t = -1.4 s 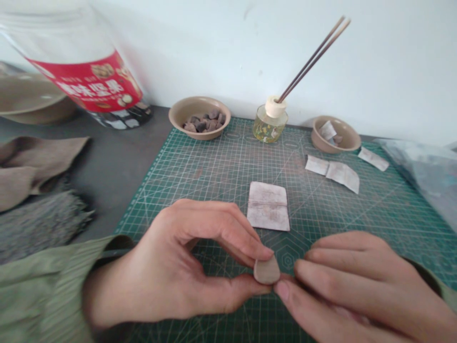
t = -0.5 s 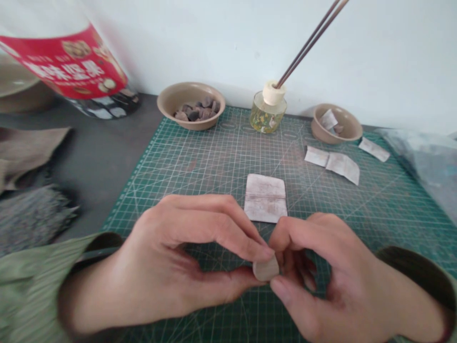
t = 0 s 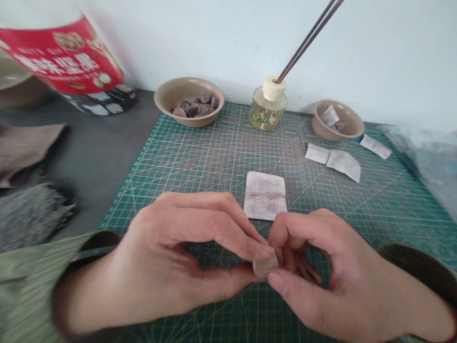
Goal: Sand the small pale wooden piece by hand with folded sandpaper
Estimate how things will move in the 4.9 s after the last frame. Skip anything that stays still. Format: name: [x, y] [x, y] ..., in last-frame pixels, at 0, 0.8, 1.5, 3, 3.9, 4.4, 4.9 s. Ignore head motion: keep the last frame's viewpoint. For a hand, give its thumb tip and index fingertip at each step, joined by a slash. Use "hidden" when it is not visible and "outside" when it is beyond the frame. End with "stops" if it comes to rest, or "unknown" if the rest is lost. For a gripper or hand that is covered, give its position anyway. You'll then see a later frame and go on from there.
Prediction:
left hand: [266, 267]/[262, 274] [268, 273]/[260, 279] [271, 280]/[265, 276] [271, 281]/[265, 263] [269, 273]/[268, 267] [271, 277]/[269, 268] [270, 276]/[268, 269]
right hand: [255, 291]/[277, 284] [254, 293]/[273, 282] [273, 282]/[273, 285] [340, 326]/[260, 274] [227, 312]/[235, 254] [274, 264]/[289, 292] unknown

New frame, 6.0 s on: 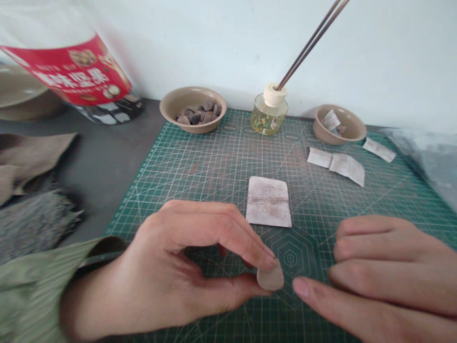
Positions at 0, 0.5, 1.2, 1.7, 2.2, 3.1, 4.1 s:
small pale wooden piece: [271, 276] [263, 237] [284, 209] [278, 212] [286, 234] [281, 234] [280, 233]
left hand: [276, 288]/[275, 285] [268, 247]/[262, 232] [316, 270]/[271, 200] [292, 236]/[270, 208] [289, 253]/[286, 230] [295, 253]/[278, 232] [286, 249]/[280, 227]
right hand: [324, 253]/[313, 307] [269, 242]/[270, 211] [282, 228]/[286, 203] [277, 230]/[282, 207] [284, 261]/[294, 218] [281, 276]/[289, 221] [277, 270]/[284, 222]

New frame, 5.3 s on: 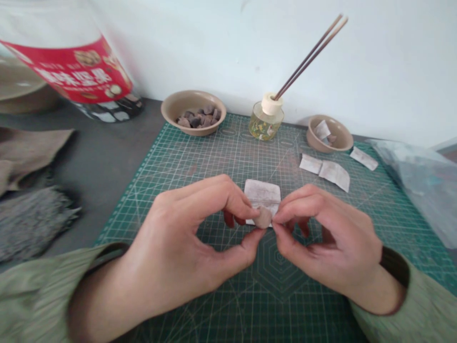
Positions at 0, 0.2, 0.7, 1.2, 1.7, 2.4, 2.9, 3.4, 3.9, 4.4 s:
small pale wooden piece: [263, 218] [262, 219] [262, 220] [264, 223] [264, 222] [267, 218] [269, 222] [269, 229] [269, 234] [270, 237]
left hand: [252, 226]/[247, 233] [252, 224]/[245, 235] [251, 220]/[240, 239] [255, 227]/[243, 244] [256, 230]/[247, 237] [265, 229]/[259, 223] [266, 236]/[258, 228] [268, 239]/[262, 232] [268, 241]/[252, 241] [267, 240]/[247, 247]
right hand: [276, 220]/[281, 231] [274, 222]/[278, 232] [275, 222]/[276, 232] [278, 228]/[282, 234] [278, 226]/[286, 225] [267, 252]/[302, 231] [270, 255]/[304, 238] [259, 252]/[286, 239] [270, 248]/[288, 242] [266, 258]/[287, 244]

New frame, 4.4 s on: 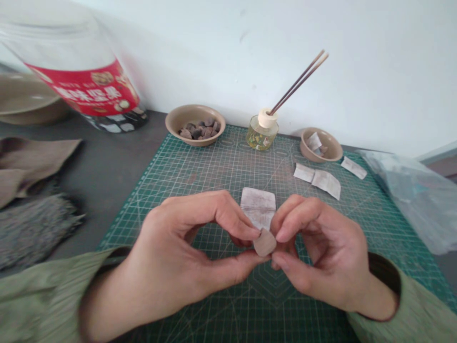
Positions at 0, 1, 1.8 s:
small pale wooden piece: [264, 243] [259, 230] [259, 234]
left hand: [261, 245]/[243, 252] [256, 234]/[234, 248] [255, 239]/[233, 254]
right hand: [261, 263]/[278, 249] [265, 233]/[271, 241] [270, 239]/[275, 248]

